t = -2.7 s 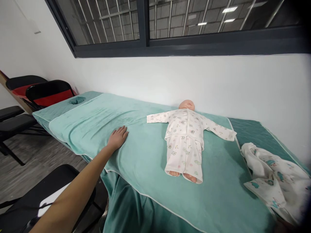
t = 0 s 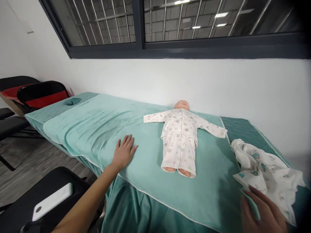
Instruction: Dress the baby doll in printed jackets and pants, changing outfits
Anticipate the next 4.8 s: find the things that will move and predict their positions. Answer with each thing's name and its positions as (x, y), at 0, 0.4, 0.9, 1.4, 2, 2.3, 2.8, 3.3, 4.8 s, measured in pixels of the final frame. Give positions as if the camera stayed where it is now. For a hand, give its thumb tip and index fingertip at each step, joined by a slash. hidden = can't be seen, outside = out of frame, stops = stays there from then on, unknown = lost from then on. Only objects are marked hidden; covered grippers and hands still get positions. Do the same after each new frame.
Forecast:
left hand: (136, 146)/(135, 138) (134, 143)/(133, 135) (130, 134)/(128, 129) (138, 125)/(137, 122) (133, 120)/(132, 117) (130, 120)/(130, 117) (123, 123)/(124, 118) (123, 122)/(122, 117) (142, 116)/(140, 113)

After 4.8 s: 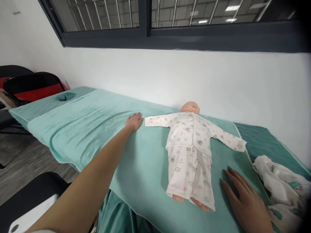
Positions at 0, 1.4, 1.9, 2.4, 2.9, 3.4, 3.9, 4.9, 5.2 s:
left hand: (143, 118)/(141, 114) (191, 113)/(193, 110) (191, 113)/(194, 111) (191, 112)/(194, 110) (191, 113)/(195, 110) (191, 113)/(196, 112) (194, 117)/(197, 116) stops
right hand: (224, 184)/(224, 172) (196, 116)/(193, 112) (196, 115)/(193, 112) (196, 115)/(193, 112) (196, 115)/(191, 112) (196, 115)/(193, 112) (199, 122)/(197, 119) stops

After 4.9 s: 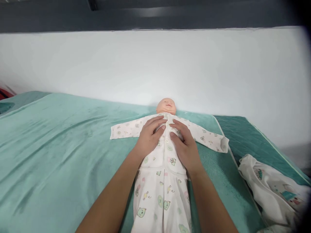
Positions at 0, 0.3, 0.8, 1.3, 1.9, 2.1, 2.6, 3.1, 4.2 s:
white printed baby jacket: (164, 148) (164, 148) (164, 148) (164, 148) (164, 148) (164, 148) (164, 148) (164, 148) (183, 124)
left hand: (164, 126)/(169, 121) (164, 126)/(169, 122) (163, 126)/(169, 122) (162, 128)/(173, 125) (166, 139)/(168, 142) (167, 141)/(167, 143) (165, 141)/(166, 143) (166, 139)/(169, 142) (143, 121)/(142, 121)
right hand: (173, 133)/(170, 126) (172, 134)/(169, 126) (172, 134)/(170, 124) (173, 134)/(172, 122) (172, 136)/(171, 138) (171, 138)/(171, 140) (171, 141)/(170, 142) (170, 140)/(170, 141) (188, 131)/(190, 125)

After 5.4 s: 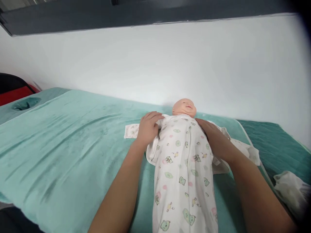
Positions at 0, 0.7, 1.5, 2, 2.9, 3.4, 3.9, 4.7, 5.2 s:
baby doll: (184, 109) (184, 109) (184, 109) (198, 106) (187, 109) (187, 109) (188, 108) (179, 106) (177, 103)
white printed baby jacket: (154, 149) (152, 148) (153, 145) (158, 144) (156, 146) (153, 146) (218, 155) (213, 154) (214, 152)
left hand: (153, 125)/(165, 119) (152, 132)/(154, 121) (147, 125)/(151, 118) (142, 128)/(150, 119) (149, 127)/(151, 119) (151, 129)/(157, 119) (215, 133)/(215, 131) (210, 136)/(211, 135) (208, 128)/(211, 125)
right hand: (198, 136)/(193, 121) (207, 131)/(196, 119) (154, 128)/(154, 124) (168, 121)/(168, 117) (204, 122)/(201, 116) (225, 134)/(221, 125) (223, 132)/(217, 129) (223, 131)/(217, 133) (230, 129)/(223, 130)

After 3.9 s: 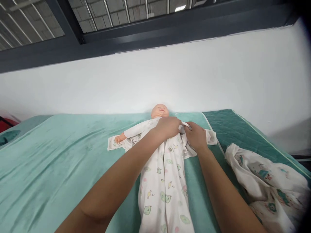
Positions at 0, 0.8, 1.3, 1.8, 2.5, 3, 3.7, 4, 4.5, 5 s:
baby doll: (160, 113) (153, 112) (150, 110) (145, 111) (145, 118) stops
white printed baby jacket: (187, 146) (185, 146) (184, 144) (184, 143) (196, 146) stops
white printed baby pants: (164, 180) (164, 180) (164, 180) (164, 180) (164, 180) (152, 170) (153, 178) (153, 181) (154, 193) (155, 191)
left hand: (177, 129)/(179, 127) (179, 132)/(181, 131) (176, 126)/(178, 123) (172, 125)/(175, 122) (141, 130)/(143, 124) (142, 132)/(144, 125) (142, 136)/(142, 138) (140, 138)/(140, 139) (137, 142)/(138, 139) (138, 146)/(140, 145)
right hand: (187, 126)/(184, 125) (188, 126)/(186, 128) (191, 123)/(189, 125) (195, 121)/(193, 121) (163, 129)/(162, 125) (155, 135)/(159, 123) (155, 141)/(158, 129) (157, 141)/(160, 136) (162, 149)/(168, 155) (162, 150)/(169, 152)

